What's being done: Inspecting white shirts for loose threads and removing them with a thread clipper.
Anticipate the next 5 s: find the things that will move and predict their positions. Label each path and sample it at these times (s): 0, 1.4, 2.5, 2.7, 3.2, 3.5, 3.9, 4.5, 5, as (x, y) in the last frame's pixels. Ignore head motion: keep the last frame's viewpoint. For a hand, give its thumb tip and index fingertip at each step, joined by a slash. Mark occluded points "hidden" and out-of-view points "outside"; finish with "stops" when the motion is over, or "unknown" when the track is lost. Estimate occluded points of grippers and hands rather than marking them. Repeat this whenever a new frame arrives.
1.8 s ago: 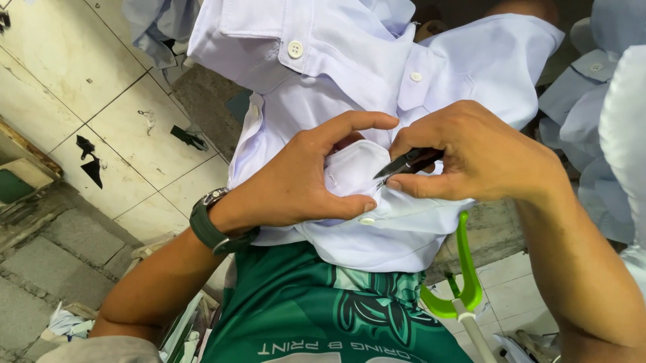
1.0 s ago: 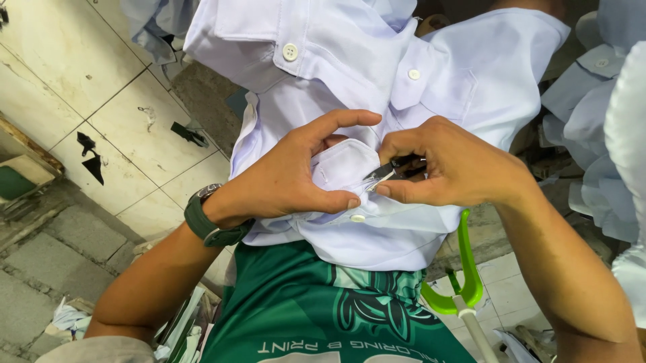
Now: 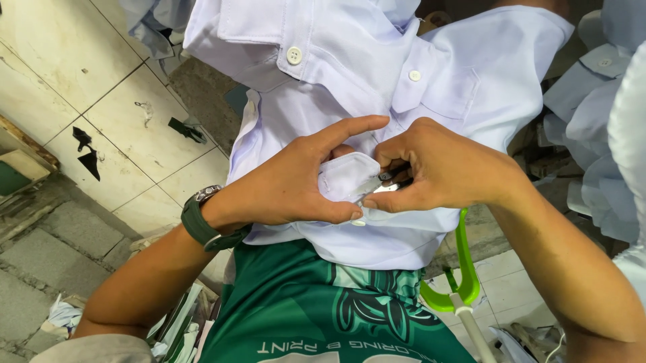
white button-up shirt: (368, 126) (360, 128) (352, 127) (348, 127) (347, 128) (347, 128) (348, 118) (354, 111) (353, 112)
black thread clipper: (390, 179) (371, 182) (373, 188) (368, 193) (367, 192) (366, 190) (384, 177) (371, 183) (372, 182)
left hand: (360, 213)/(388, 119) (338, 212)/(372, 137) (344, 183)/(381, 132) (343, 183)/(381, 130) (344, 182)/(381, 129) (349, 176)/(384, 128) (352, 188)/(381, 108) (338, 166)/(379, 120) (343, 166)/(386, 121)
right hand: (368, 202)/(408, 186) (358, 203)/(388, 194) (353, 211)/(381, 202) (351, 217)/(394, 199) (348, 213)/(393, 199) (351, 210)/(387, 195) (360, 194)/(397, 183) (364, 201)/(387, 189) (362, 200)/(380, 184)

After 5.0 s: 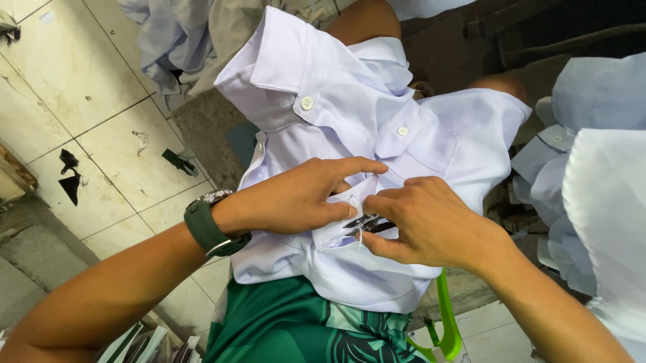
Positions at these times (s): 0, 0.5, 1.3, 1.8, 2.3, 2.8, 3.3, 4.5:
white button-up shirt: (359, 161) (358, 162) (358, 165) (359, 164) (359, 163) (354, 164) (349, 166) (346, 166)
black thread clipper: (371, 223) (382, 227) (379, 232) (374, 232) (367, 221) (367, 222) (380, 221) (385, 226)
left hand: (348, 206)/(385, 171) (355, 207)/(390, 170) (356, 207)/(387, 170) (359, 210)/(388, 174) (330, 229)/(348, 171) (331, 223)/(352, 176) (335, 226)/(354, 170) (337, 215)/(366, 172)
right hand: (362, 238)/(378, 224) (368, 241)/(386, 235) (366, 244)/(390, 242) (358, 245)/(386, 241) (350, 234)/(369, 230) (354, 243)/(355, 221) (362, 247)/(363, 223) (365, 255)/(379, 228)

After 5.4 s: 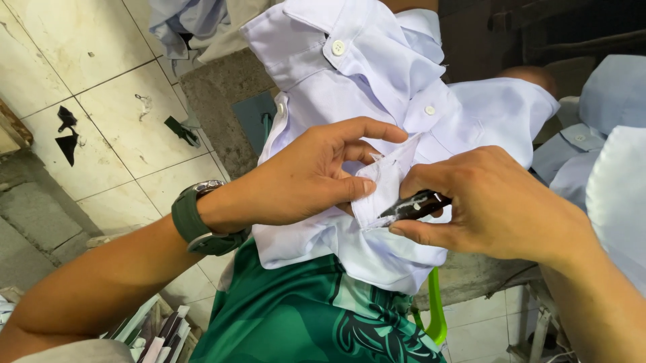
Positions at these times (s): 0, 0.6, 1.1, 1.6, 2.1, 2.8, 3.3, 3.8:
black thread clipper: (414, 206) (406, 210) (394, 214) (548, 141) (414, 207) (403, 211) (398, 209) (394, 211)
left hand: (377, 185)/(407, 138) (379, 184)/(407, 135) (379, 186)/(407, 136) (375, 178)/(403, 134) (381, 174)/(403, 134) (384, 174)/(406, 135) (385, 172)/(406, 133) (383, 177)/(403, 140)
right hand: (396, 233)/(405, 205) (389, 230)/(406, 208) (380, 228)/(415, 215) (566, 125)/(548, 151) (392, 223)/(405, 203) (375, 225)/(397, 210) (384, 225)/(399, 204) (380, 222)/(405, 209)

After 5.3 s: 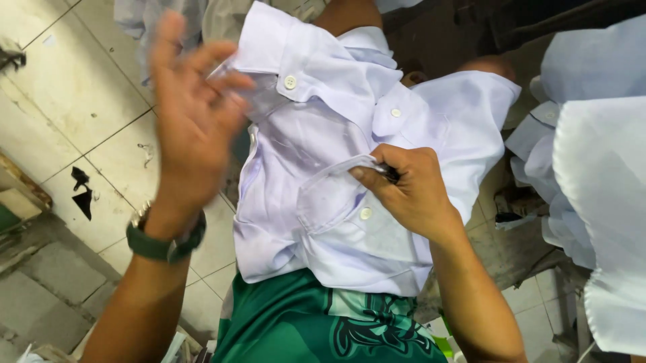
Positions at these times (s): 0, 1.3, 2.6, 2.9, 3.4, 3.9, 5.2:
white button-up shirt: (358, 151) (374, 151) (364, 157) (364, 159) (367, 153) (374, 150) (376, 154)
black thread clipper: (388, 171) (453, 159) (430, 171) (409, 182) (478, 158) (523, 143) (493, 174)
left hand: (250, 108)/(238, 67) (334, 177)/(352, 169) (334, 183)/(363, 166) (334, 184)/(363, 168) (326, 191)/(327, 191) (375, 238)/(377, 219) (391, 53)/(379, 73)
right hand: (354, 169)/(368, 180) (437, 157)/(425, 151) (406, 191)/(413, 180) (389, 204)/(397, 184) (441, 169)/(456, 160) (504, 124)/(481, 124) (472, 158)/(466, 159)

